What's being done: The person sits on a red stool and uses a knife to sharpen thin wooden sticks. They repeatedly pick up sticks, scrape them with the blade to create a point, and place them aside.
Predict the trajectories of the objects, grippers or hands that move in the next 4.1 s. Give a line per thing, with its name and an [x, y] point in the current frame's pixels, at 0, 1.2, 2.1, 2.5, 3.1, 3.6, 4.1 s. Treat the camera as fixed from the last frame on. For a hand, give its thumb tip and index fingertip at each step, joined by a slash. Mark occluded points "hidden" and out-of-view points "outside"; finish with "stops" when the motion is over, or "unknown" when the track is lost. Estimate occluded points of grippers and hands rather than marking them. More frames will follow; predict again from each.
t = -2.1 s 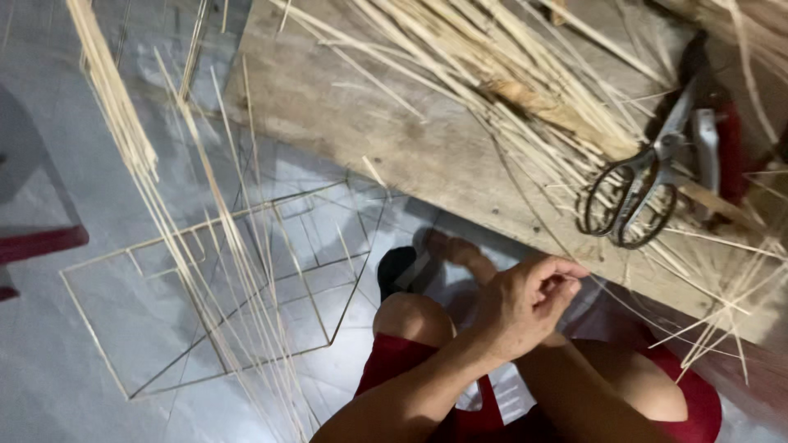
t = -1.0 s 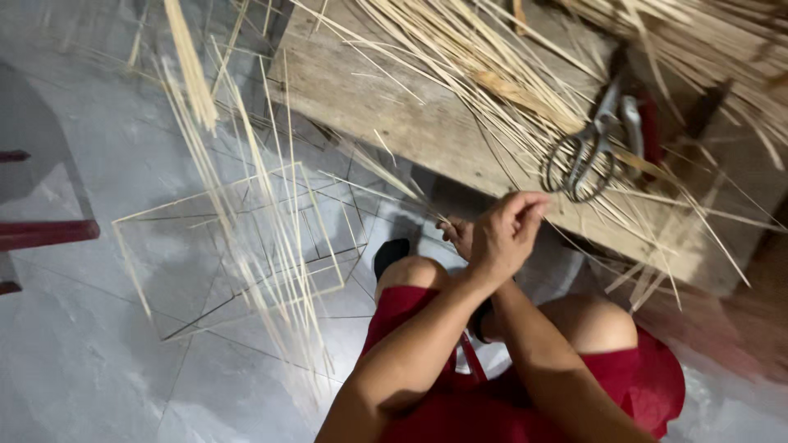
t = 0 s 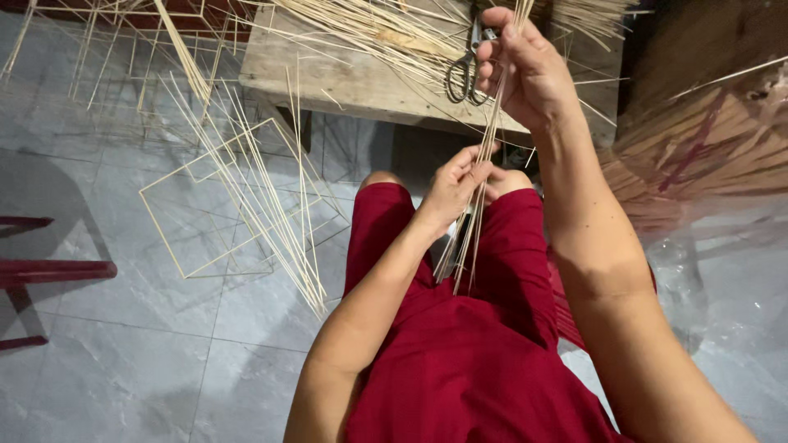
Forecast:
bundle of long thin sticks: [499, 105] [428, 99] [410, 108] [293, 129] [213, 226] [232, 223] [235, 219]
left hand: [484, 163]/[495, 149] [420, 78]/[422, 57] [417, 125]/[416, 102] [300, 141]/[292, 115] [225, 248]/[220, 232] [247, 249]/[238, 242] [273, 275]/[269, 263]
right hand: [513, 22]/[491, 17] [472, 171]/[449, 183] [439, 217]/[426, 228] [439, 227]/[427, 228] [448, 225]/[438, 225] stops

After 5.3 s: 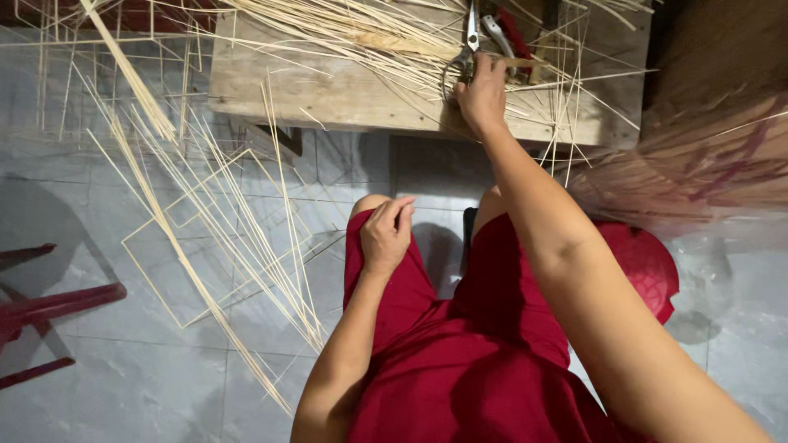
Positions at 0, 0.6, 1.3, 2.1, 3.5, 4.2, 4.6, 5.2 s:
black metal scissors: [472, 52] [567, 127] [609, 120] [609, 133] stops
small bunch of short sticks: [564, 98] [564, 98] [564, 98] [582, 97] [574, 159] [636, 198] [547, 186] [590, 156]
left hand: [408, 205]/[410, 198] [404, 204]/[406, 196] [401, 206]/[403, 200] [403, 206]/[406, 200] [430, 210]/[419, 187] [390, 198]/[403, 183] [421, 198]/[421, 168] [422, 135]/[432, 130]
right hand: [462, 84]/[476, 55] [564, 148]/[570, 119] [605, 146]/[617, 126] [583, 105]/[582, 106] [572, 165]/[564, 165] [636, 199]/[624, 199] [551, 187]/[539, 186] [584, 155]/[575, 155]

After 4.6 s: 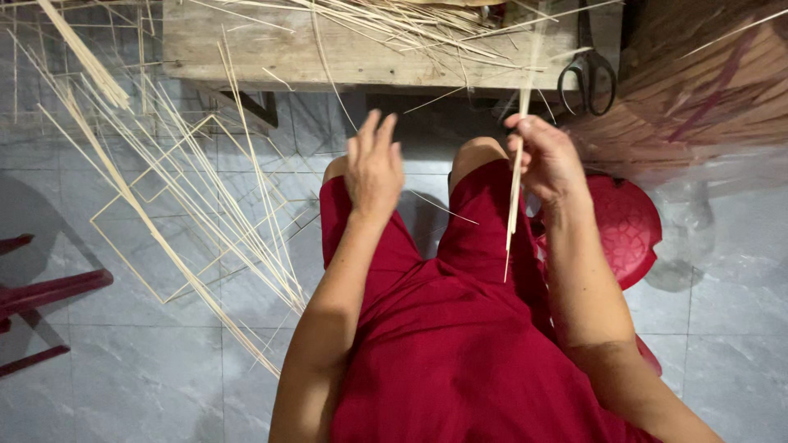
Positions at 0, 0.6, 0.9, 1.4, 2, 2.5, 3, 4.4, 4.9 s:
small bunch of short sticks: [523, 123] [568, 90] [551, 52] [608, 6] [575, 94] [515, 108] [484, 120] [565, 54] [565, 54]
long thin curved stick: hidden [389, 91] [393, 115] [385, 106] [380, 124] [431, 169] [407, 150] [336, 123] [369, 154]
left hand: [396, 146]/[394, 113] [394, 81]/[405, 77] [396, 100]/[412, 98] [393, 102]/[406, 98] [392, 109]/[371, 95] [441, 159]/[453, 160] [414, 139]/[441, 157] [344, 131]/[352, 119] [372, 157]/[379, 146]
right hand: [527, 123]/[516, 125] [563, 91]/[553, 92] [563, 31]/[558, 28] outside/[603, 1] [577, 97]/[566, 99] [509, 102]/[498, 98] [488, 132]/[484, 123] [395, 210]/[383, 195] [410, 216]/[409, 218]

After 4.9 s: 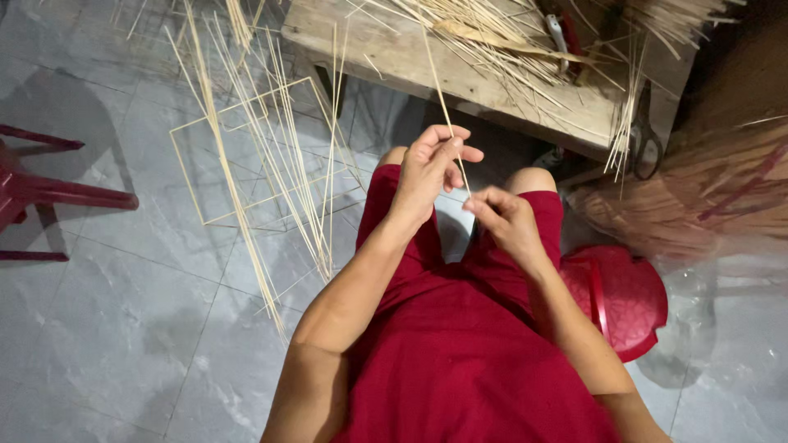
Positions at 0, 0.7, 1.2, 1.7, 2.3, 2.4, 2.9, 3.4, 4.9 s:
flat wide bamboo strip: [511, 44] [511, 44] [511, 44] [511, 44] [511, 44] [511, 44] [514, 41] [528, 2] hidden
long thin curved stick: [453, 138] [459, 142] [532, 203] hidden hidden hidden hidden hidden hidden
left hand: [457, 139]/[465, 133] [432, 96]/[438, 80] [555, 183]/[560, 173] outside [461, 98]/[469, 88] [459, 93]/[465, 84] [458, 89]/[462, 82] [459, 87]/[462, 81] [454, 98]/[457, 95]
right hand: [470, 203]/[467, 207] [596, 235]/[591, 221] [552, 130]/[551, 124] [785, 3]/[759, 17] [539, 1]/[520, 2] [508, 15]/[495, 16] [472, 41]/[473, 33] [529, 8]/[531, 5] outside

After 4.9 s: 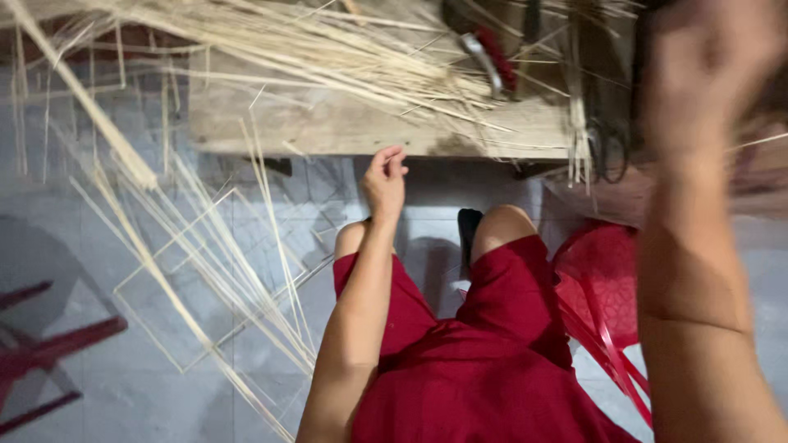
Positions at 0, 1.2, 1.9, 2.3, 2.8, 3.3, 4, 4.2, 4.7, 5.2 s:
red and white pruning shears: [488, 55] [478, 61] [482, 55] [453, 72] [461, 140] [509, 113] stops
knife with wooden handle: [531, 31] [531, 31] [531, 31] [531, 31] [531, 31] [531, 31] [531, 31] [535, 45] [562, 34] [601, 42]
large pile of thin sticks: [332, 52] [332, 52] [332, 52] [332, 52] [340, 101] [356, 108] stops
single thin straight stick: hidden hidden hidden hidden hidden hidden hidden hidden [417, 196] [408, 181]
left hand: [396, 157]/[398, 150] [391, 155]/[395, 147] [394, 153]/[396, 144] [394, 153]/[396, 144] [393, 152]/[383, 137] [392, 153]/[381, 140] [386, 151]/[378, 138] [388, 148]/[380, 138] [412, 153]/[404, 159] [397, 142]/[395, 146]
right hand: [625, 41]/[617, 18] [472, 63]/[473, 56] [485, 69]/[489, 61] [453, 80]/[469, 70] [440, 133]/[447, 128] [503, 117]/[509, 110] [538, 67]/[535, 63] [532, 64]/[540, 59] [572, 56]/[581, 56] [609, 36]/[605, 36]

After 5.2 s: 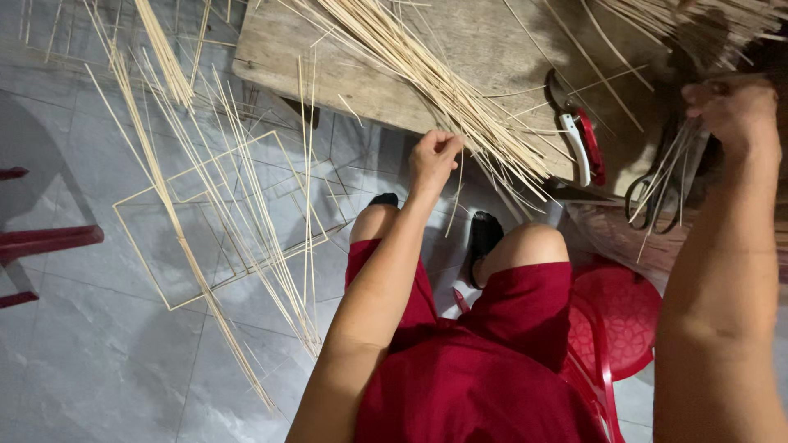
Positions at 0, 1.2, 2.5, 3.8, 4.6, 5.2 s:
knife with wooden handle: [702, 92] hidden [601, 179] [467, 342] outside outside
single thin straight stick: [459, 178] [453, 211] [407, 208] [430, 285] [472, 353] [512, 353]
left hand: [461, 135]/[457, 138] [492, 323]/[487, 322] [450, 306]/[454, 295] [398, 235]/[402, 210] [467, 354]/[471, 347] [479, 348]/[486, 343]
right hand: [712, 88]/[707, 86] [553, 209]/[582, 163] [578, 153]/[574, 131] [460, 323]/[454, 320] [515, 396]/[500, 321] [671, 349]/[652, 303]

